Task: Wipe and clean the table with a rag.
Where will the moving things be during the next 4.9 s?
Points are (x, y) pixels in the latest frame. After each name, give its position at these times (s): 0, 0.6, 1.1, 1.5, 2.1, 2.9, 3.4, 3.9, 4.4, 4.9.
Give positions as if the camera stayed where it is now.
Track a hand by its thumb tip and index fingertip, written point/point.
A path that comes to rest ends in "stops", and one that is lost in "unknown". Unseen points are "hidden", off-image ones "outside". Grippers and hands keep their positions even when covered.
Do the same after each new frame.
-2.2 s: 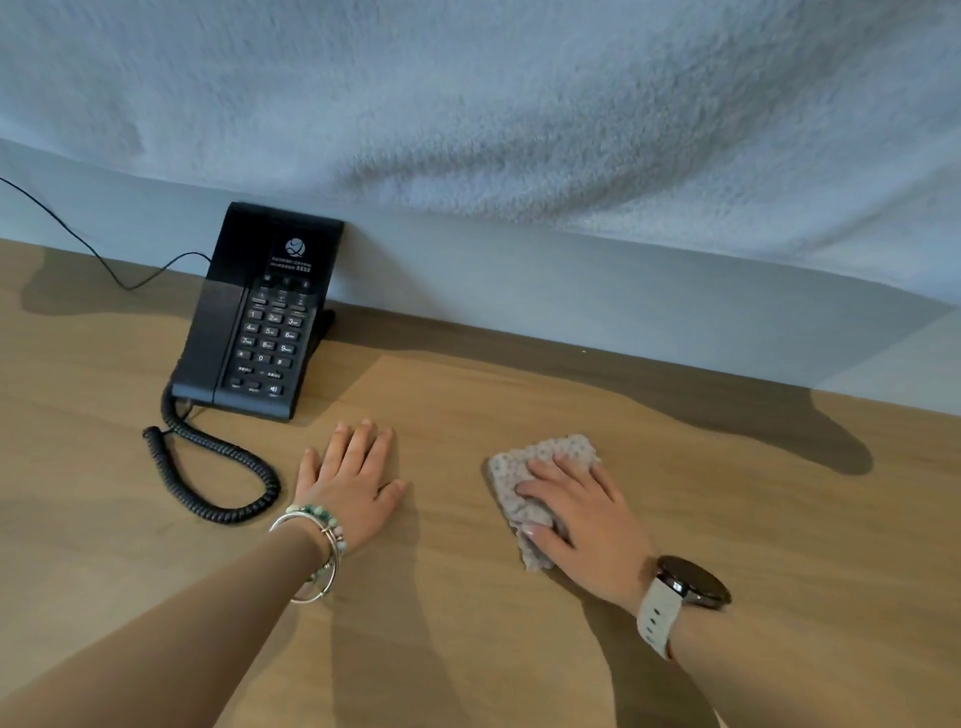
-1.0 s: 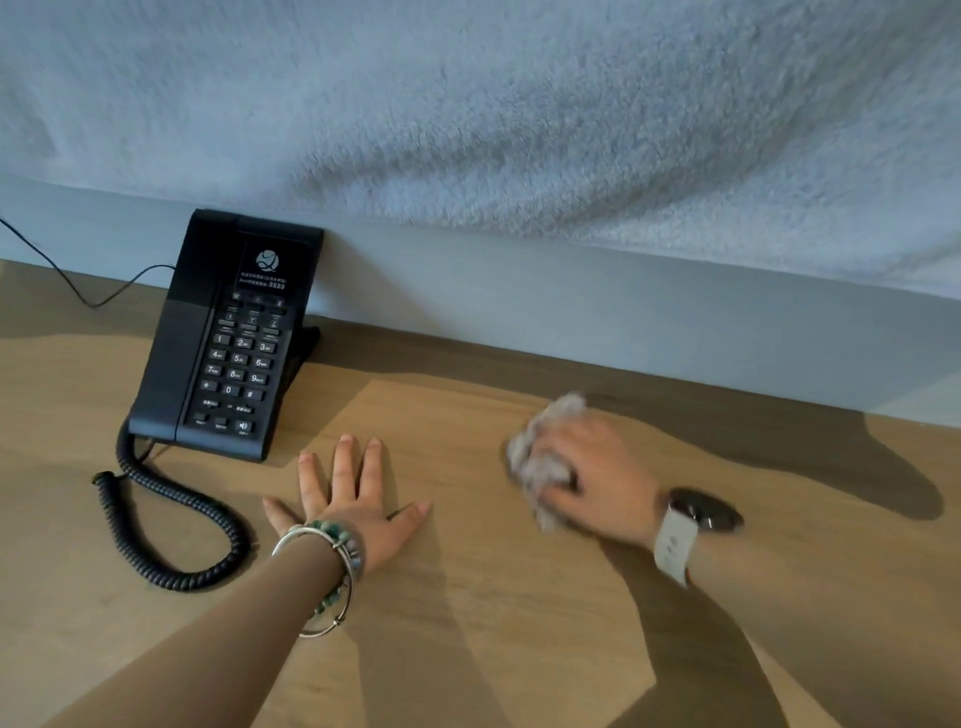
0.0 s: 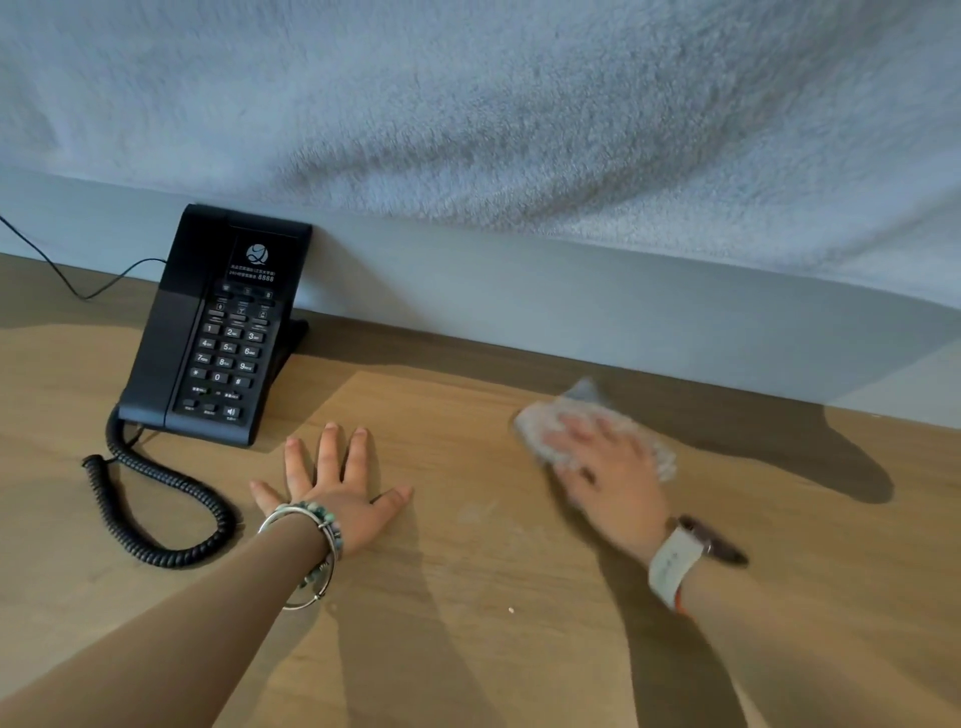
gray cleaning rag: (586, 434) (555, 521) (584, 536) (749, 566) (787, 442) (604, 384) (606, 387) (551, 486) (581, 570) outside
left hand: (408, 481)/(362, 423) (412, 481)/(366, 425) (407, 483)/(366, 427) (421, 488)/(379, 435) (421, 494)/(383, 438) (421, 499)/(383, 436) (414, 494)/(384, 435) (406, 484)/(391, 437) (318, 613)/(336, 513) outside/(315, 649)
right hand: (562, 453)/(542, 428) (563, 543)/(520, 517) (578, 546)/(553, 504) (721, 586)/(709, 552) (753, 450)/(770, 437) (582, 395)/(567, 363) (580, 385)/(578, 353) (534, 475)/(518, 460) (545, 557)/(540, 539) outside

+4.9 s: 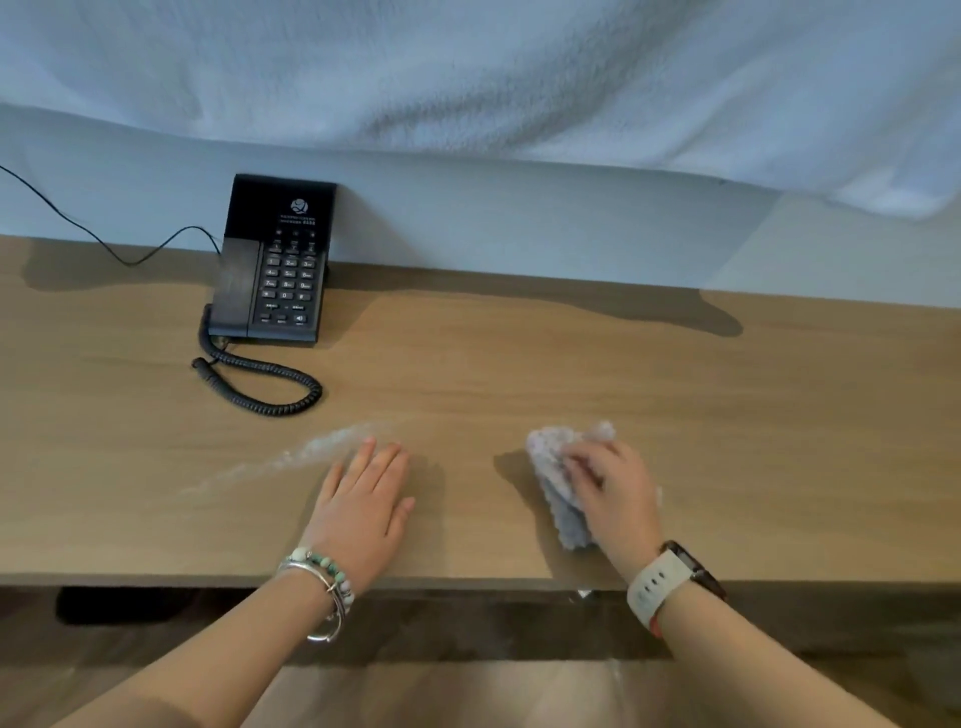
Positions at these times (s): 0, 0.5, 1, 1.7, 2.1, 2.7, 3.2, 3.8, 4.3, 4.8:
gray cleaning rag: (577, 479) (760, 490) (700, 495) (812, 481) (638, 470) (628, 527) (637, 537) (640, 503) (594, 488) (528, 451)
left hand: (412, 480)/(407, 433) (518, 530)/(495, 462) (511, 514)/(484, 459) (513, 518)/(483, 461) (544, 524)/(488, 462) (502, 519)/(485, 459) (500, 518)/(486, 459) (411, 491)/(404, 440) (302, 482)/(260, 404) (275, 516)/(233, 418)
right hand: (566, 461)/(560, 452) (738, 478)/(728, 448) (695, 490)/(668, 466) (766, 461)/(780, 434) (632, 481)/(603, 440) (631, 541)/(571, 514) (630, 548)/(582, 513) (601, 485)/(600, 445) (553, 456)/(573, 422) (494, 434)/(504, 400)

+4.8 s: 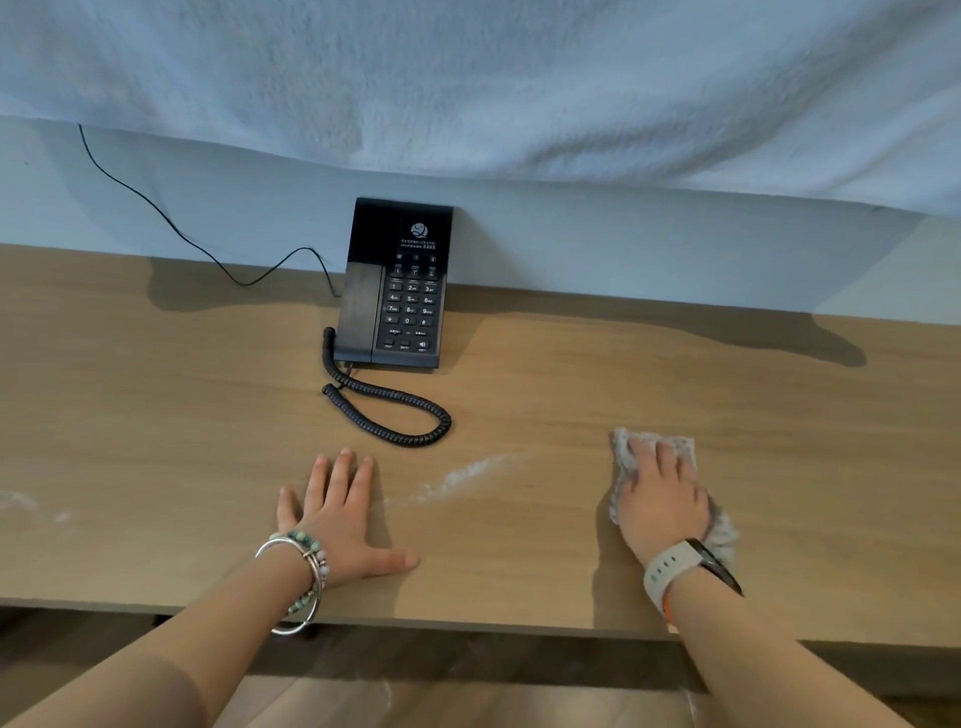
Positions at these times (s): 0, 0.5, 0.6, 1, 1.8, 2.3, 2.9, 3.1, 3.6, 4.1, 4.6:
gray cleaning rag: (665, 489) (592, 460) (490, 514) (496, 516) (543, 439) (524, 399) (493, 362) (550, 325) (489, 340) (538, 330) (535, 381)
left hand: (419, 552)/(366, 447) (416, 551)/(369, 442) (416, 551)/(369, 443) (415, 552)/(370, 444) (396, 433)/(303, 398) stops
right hand: (628, 470)/(632, 433) (558, 444)/(557, 415) (461, 519)/(440, 480) (467, 528)/(447, 489) (520, 447)/(502, 420) (499, 404)/(473, 377) (477, 365)/(454, 343) (524, 317)/(521, 300) (465, 342)/(453, 329) (513, 331)/(501, 314) (513, 383)/(493, 366)

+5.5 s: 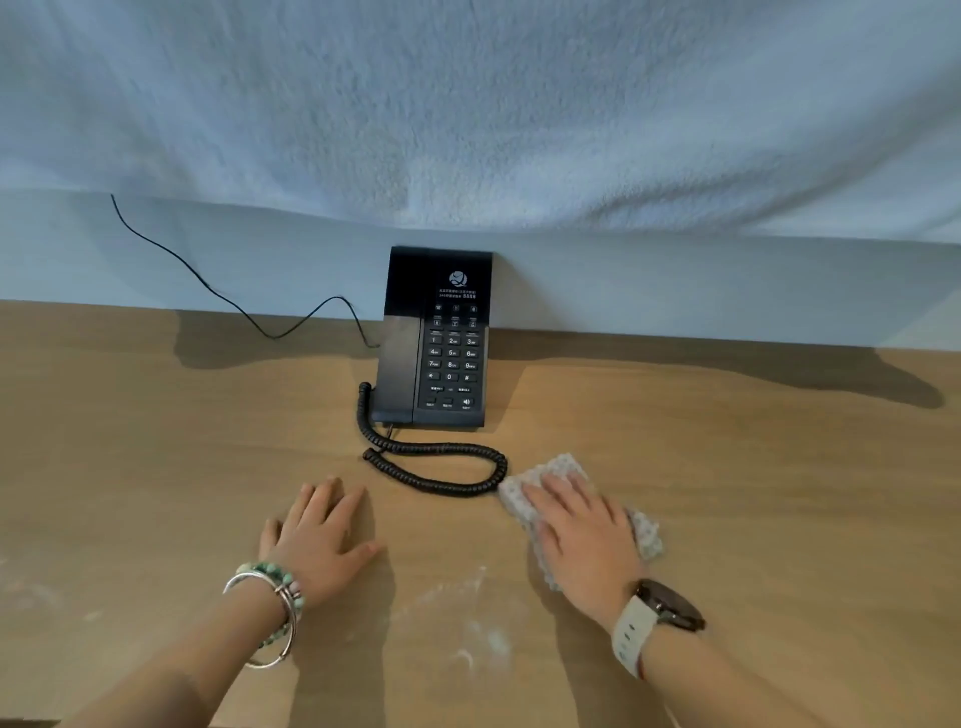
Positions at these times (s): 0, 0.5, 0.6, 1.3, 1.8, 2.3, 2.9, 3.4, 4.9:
gray cleaning rag: (571, 518) (472, 605) (531, 583) (607, 593) (571, 603) (534, 608) (380, 672) (466, 655) (589, 610)
left hand: (380, 529)/(363, 470) (347, 560)/(351, 504) (347, 560)/(351, 503) (322, 624)/(344, 532) (280, 659)/(305, 552) (239, 665)/(284, 561) (249, 648)/(285, 566) (276, 632)/(285, 563) (292, 622)/(287, 563)
right hand: (541, 517)/(523, 487) (442, 611)/(416, 559) (507, 592)/(482, 546) (561, 573)/(560, 527) (522, 597)/(522, 552) (487, 583)/(493, 526) (331, 714)/(333, 674) (424, 672)/(423, 633) (538, 603)/(532, 548)

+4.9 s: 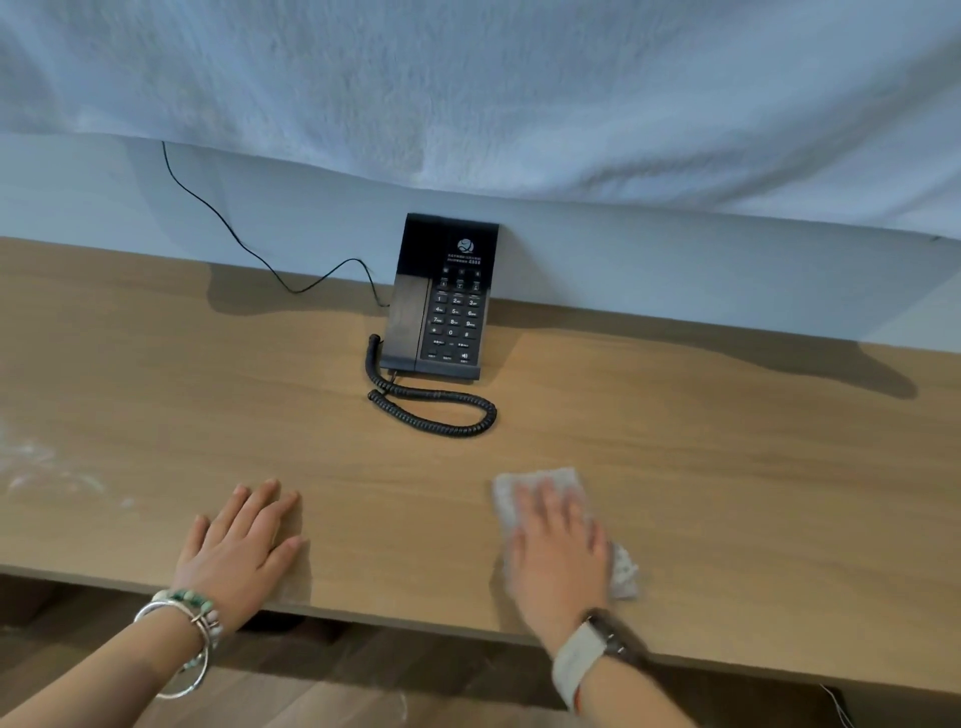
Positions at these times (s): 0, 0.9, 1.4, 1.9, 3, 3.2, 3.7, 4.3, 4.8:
gray cleaning rag: (557, 533) (448, 541) (408, 539) (425, 537) (354, 416) (356, 403) (298, 372) (360, 304) (343, 323)
left hand: (298, 521)/(296, 476) (125, 560)/(180, 469) (116, 553)/(195, 476) (131, 544)/(194, 478) (224, 414)/(245, 375) (230, 408)/(251, 374) (214, 370)/(229, 336) (207, 362)/(234, 333) (195, 357)/(234, 333)
right hand: (512, 521)/(513, 481) (411, 510)/(434, 470) (374, 507)/(401, 467) (394, 507)/(422, 466) (323, 406)/(327, 377) (320, 388)/(335, 363) (264, 359)/(287, 338) (333, 298)/(350, 283) (314, 314)/(332, 292)

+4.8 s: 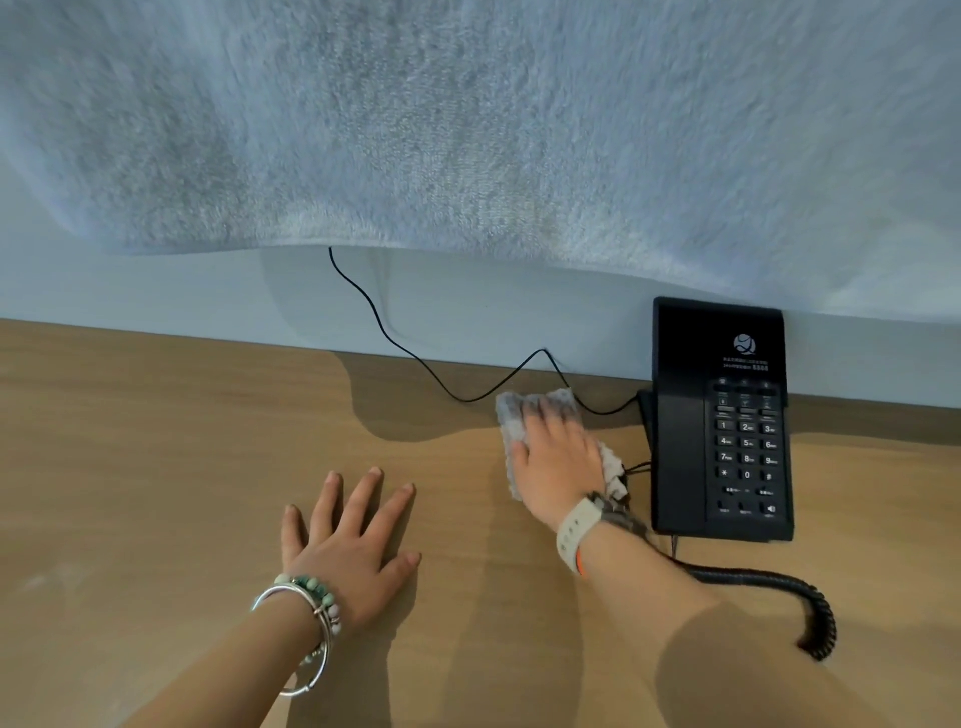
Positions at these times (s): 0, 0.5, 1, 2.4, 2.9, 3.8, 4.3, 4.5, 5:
gray cleaning rag: (553, 444) (602, 415) (570, 513) outside outside outside (442, 721) outside outside
left hand: (415, 552)/(416, 473) (413, 561)/(414, 474) (419, 542)/(411, 472) outside/(297, 717) outside outside outside outside outside
right hand: (515, 434)/(522, 394) (567, 405)/(588, 378) (528, 498)/(531, 446) outside/(741, 671) outside/(720, 725) outside/(438, 665) (392, 696)/(421, 612) outside outside

